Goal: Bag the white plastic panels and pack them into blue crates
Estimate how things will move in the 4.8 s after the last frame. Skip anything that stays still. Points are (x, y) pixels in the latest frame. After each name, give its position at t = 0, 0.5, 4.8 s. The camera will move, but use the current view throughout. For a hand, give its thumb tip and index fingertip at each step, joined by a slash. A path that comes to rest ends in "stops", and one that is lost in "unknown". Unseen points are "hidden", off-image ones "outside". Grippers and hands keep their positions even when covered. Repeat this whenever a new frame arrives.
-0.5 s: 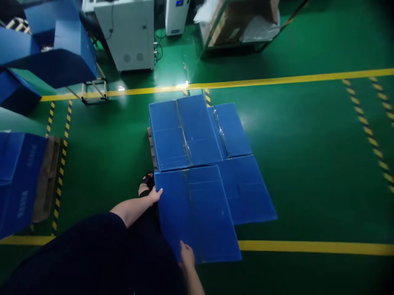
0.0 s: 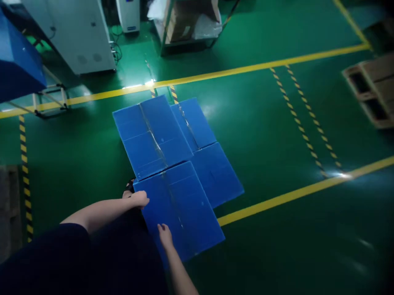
right hand: (157, 224)/(159, 225) (146, 220)/(136, 220) unknown

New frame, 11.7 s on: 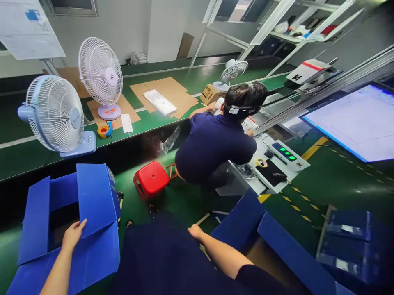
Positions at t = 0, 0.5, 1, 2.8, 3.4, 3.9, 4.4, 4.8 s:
open blue plastic crate: (69, 225) (73, 226) (70, 227) (97, 209) (96, 209) (101, 199) (101, 205) (99, 213)
left hand: (87, 218)/(84, 223) (99, 213)/(99, 218) (91, 212)/(90, 217) (130, 181)/(123, 182) (124, 175)/(121, 179) (124, 173)/(124, 177) (122, 174)/(122, 178) (125, 180)/(124, 180)

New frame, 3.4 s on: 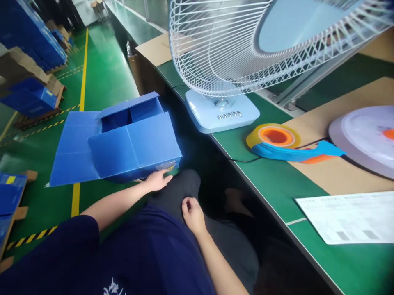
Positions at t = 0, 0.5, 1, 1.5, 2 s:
open blue plastic crate: (126, 143) (135, 146) (128, 148) (121, 147) (137, 145)
right hand: (184, 202)/(183, 205) (196, 201)/(193, 205) (197, 200)/(194, 204) (195, 202)/(192, 204) (193, 203)/(192, 202)

